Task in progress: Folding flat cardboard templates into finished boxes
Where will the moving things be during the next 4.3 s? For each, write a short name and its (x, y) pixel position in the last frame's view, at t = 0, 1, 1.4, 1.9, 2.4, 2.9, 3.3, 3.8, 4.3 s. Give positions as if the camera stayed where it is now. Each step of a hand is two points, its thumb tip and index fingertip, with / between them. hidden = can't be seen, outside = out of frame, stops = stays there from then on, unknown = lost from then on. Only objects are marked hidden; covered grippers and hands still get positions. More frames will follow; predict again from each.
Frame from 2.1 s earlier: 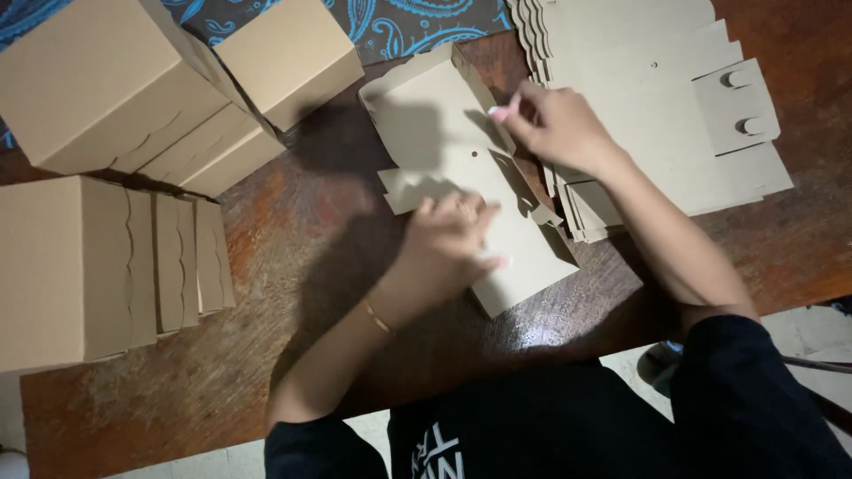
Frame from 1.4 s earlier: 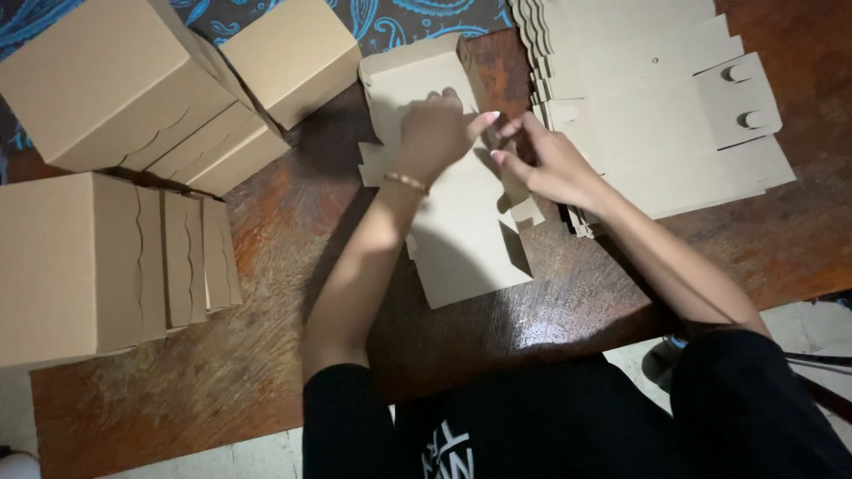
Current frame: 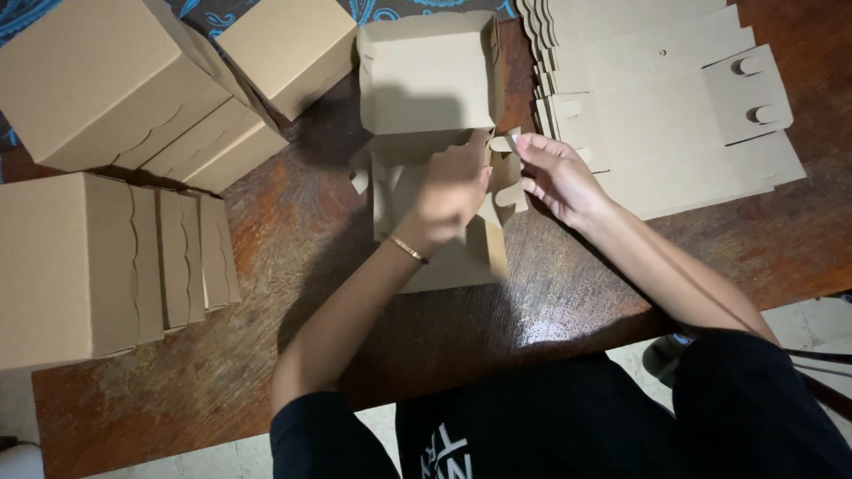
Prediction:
brown cardboard box template with hinged lid: (431, 153) (445, 141) (443, 142) (449, 144) (468, 151) (476, 156) (489, 172) (488, 166) (446, 121)
left hand: (485, 170)/(485, 143) (487, 192)/(500, 150) (495, 199)/(501, 162) (523, 218)/(507, 169) (462, 213)/(470, 195) (421, 178)/(398, 159) (420, 186)/(398, 138) (393, 176)/(399, 168) (382, 159)/(385, 168)
right hand: (521, 144)/(512, 153) (497, 168)/(496, 175) (503, 157)/(498, 164) (502, 156)/(500, 174) (523, 152)/(540, 155) (484, 153)/(488, 159) (414, 137)/(424, 124) (438, 110)/(448, 112) (414, 163)/(426, 133)

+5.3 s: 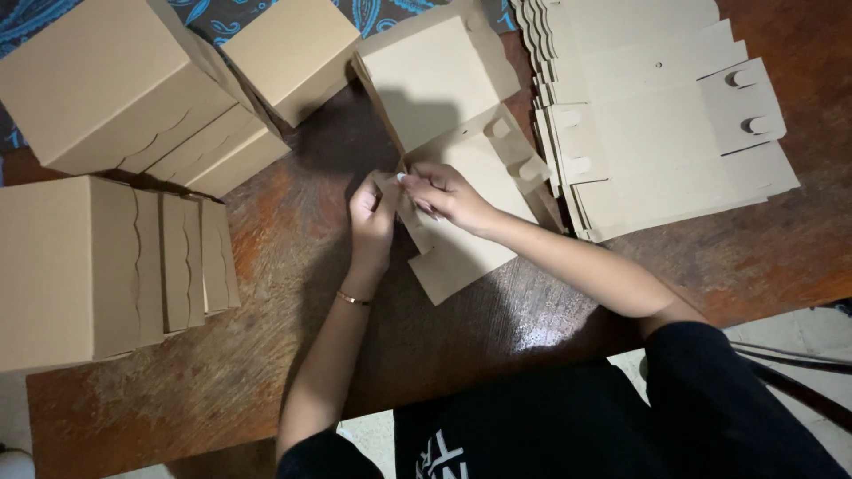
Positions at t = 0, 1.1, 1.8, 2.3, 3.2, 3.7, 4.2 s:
brown cardboard box template with hinged lid: (450, 146) (456, 158) (444, 162) (437, 156) (429, 103) stops
left hand: (395, 177)/(396, 194) (418, 189)/(404, 199) (420, 202)/(396, 223) (429, 235)/(406, 235) (450, 178)/(444, 168) (463, 156)/(444, 167) (466, 164)/(453, 164)
right hand: (402, 180)/(415, 200) (420, 180)/(415, 198) (419, 186)/(414, 179) (510, 170)/(528, 167) (478, 184)/(474, 176) (476, 176)/(473, 178) (471, 175)/(477, 180)

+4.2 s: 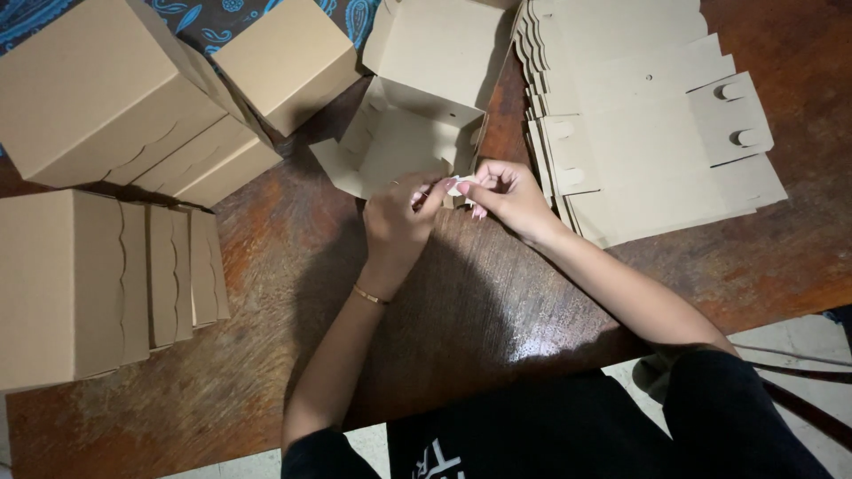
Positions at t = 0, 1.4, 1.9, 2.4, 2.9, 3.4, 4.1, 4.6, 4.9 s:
brown cardboard box template with hinged lid: (423, 113) (386, 133) (386, 134) (388, 137) (382, 133) (377, 133) (384, 141) (380, 126) (375, 118)
left hand: (457, 178)/(445, 177) (445, 205)/(447, 184) (448, 205)/(447, 177) (438, 208)/(454, 176) (372, 222)/(342, 233) (391, 224)/(373, 257) (376, 223)/(382, 229) (395, 215)/(394, 217) (407, 215)/(402, 211)
right hand: (463, 188)/(469, 193) (460, 190)/(456, 195) (456, 189)/(453, 196) (456, 193)/(463, 188) (464, 171)/(460, 166) (396, 243)/(386, 236) (431, 256)/(447, 256) (427, 215)/(432, 202) (423, 202)/(426, 192)

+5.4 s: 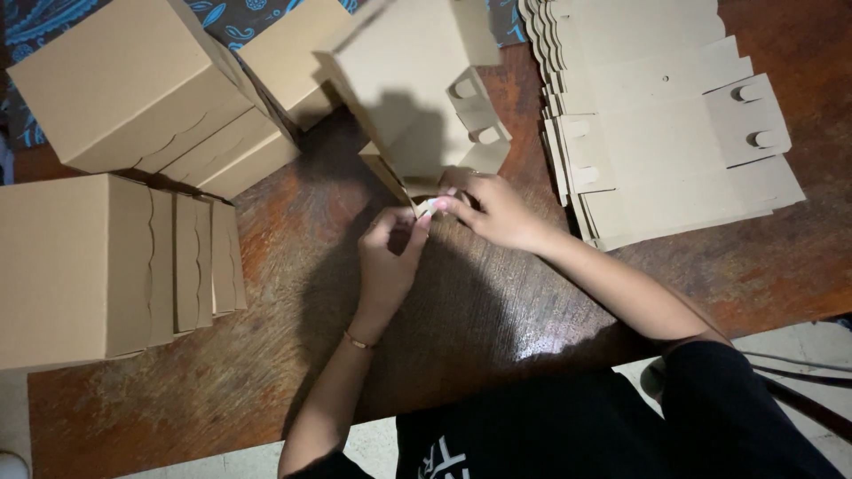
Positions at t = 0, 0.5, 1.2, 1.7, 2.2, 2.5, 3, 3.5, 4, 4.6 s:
brown cardboard box template with hinged lid: (423, 113) (489, 153) (493, 177) (440, 173) (428, 168) (427, 179) (426, 189) (415, 175) (423, 189) (430, 202)
left hand: (426, 216)/(419, 217) (442, 232)/(432, 224) (436, 237)/(417, 249) (414, 245)/(395, 268) (395, 233)/(367, 242) (370, 216)/(340, 179) (361, 221)/(353, 184) (354, 213)/(343, 187) (355, 221)/(340, 179) (353, 214)/(347, 192)
right hand: (441, 206)/(441, 198) (458, 239)/(465, 234) (439, 242)/(462, 244) (506, 199)/(505, 206) (488, 150)/(479, 112) (487, 165)/(472, 128) (486, 161)/(472, 138) (484, 139)/(471, 143) (491, 166)/(469, 144) (492, 142)/(470, 114)

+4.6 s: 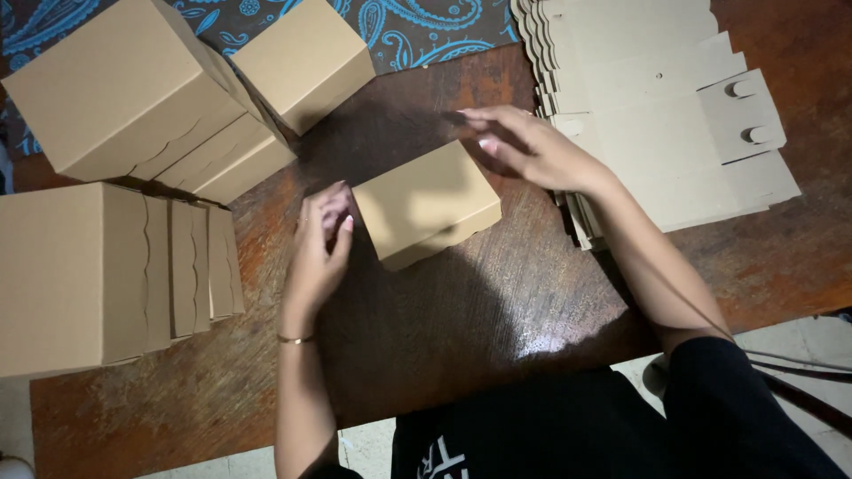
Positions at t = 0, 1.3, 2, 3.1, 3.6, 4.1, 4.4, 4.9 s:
brown cardboard box template with hinged lid: (427, 205) (414, 174) (413, 160) (403, 224) (399, 193) (436, 133) (434, 133) (397, 175)
left hand: (351, 219)/(345, 196) (409, 223)/(352, 177) (421, 230)/(346, 172) (398, 246)/(377, 201) (415, 262)/(365, 189) (435, 273)/(354, 174) (437, 271)/(354, 175) (352, 224)/(330, 197)
right hand: (488, 145)/(465, 117) (462, 155)/(461, 141) (459, 163)/(466, 141) (440, 260)/(464, 210) (435, 254)/(459, 226) (479, 225)/(490, 223) (497, 223)/(504, 220) (459, 171)/(453, 119)

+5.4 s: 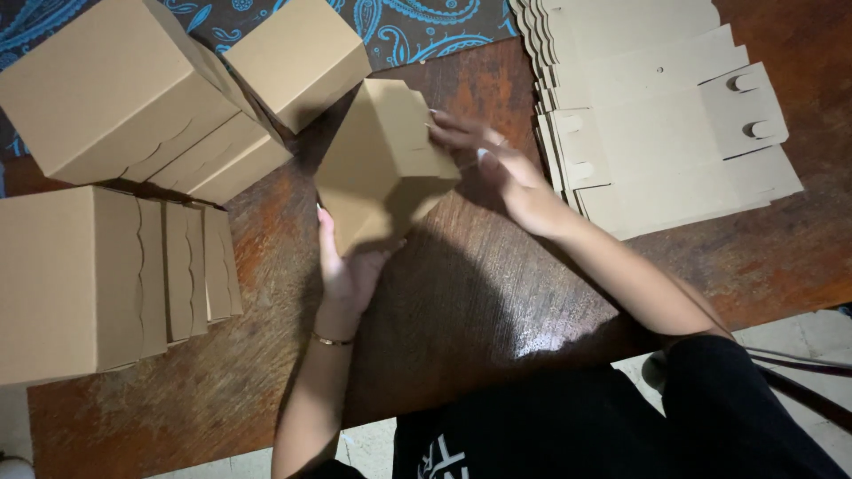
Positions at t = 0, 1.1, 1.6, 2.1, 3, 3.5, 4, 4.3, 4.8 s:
brown cardboard box template with hinged lid: (386, 170) (444, 235) (445, 222) (460, 222) (483, 249) (484, 254) (484, 251) (480, 246) (491, 261)
left hand: (315, 210)/(362, 199) (381, 245)/(469, 220) (367, 234)/(477, 228) (376, 241)/(409, 270) (435, 280)/(427, 208) (429, 284)/(431, 213) (433, 287)/(425, 213) (444, 285)/(422, 206) (454, 297)/(440, 212)
right hand: (477, 153)/(434, 131) (547, 217)/(467, 182) (528, 192)/(483, 160) (548, 182)/(495, 149) (503, 177)/(491, 168) (510, 179)/(499, 172) (507, 182)/(498, 175) (504, 186)/(488, 174) (516, 200)/(476, 175)

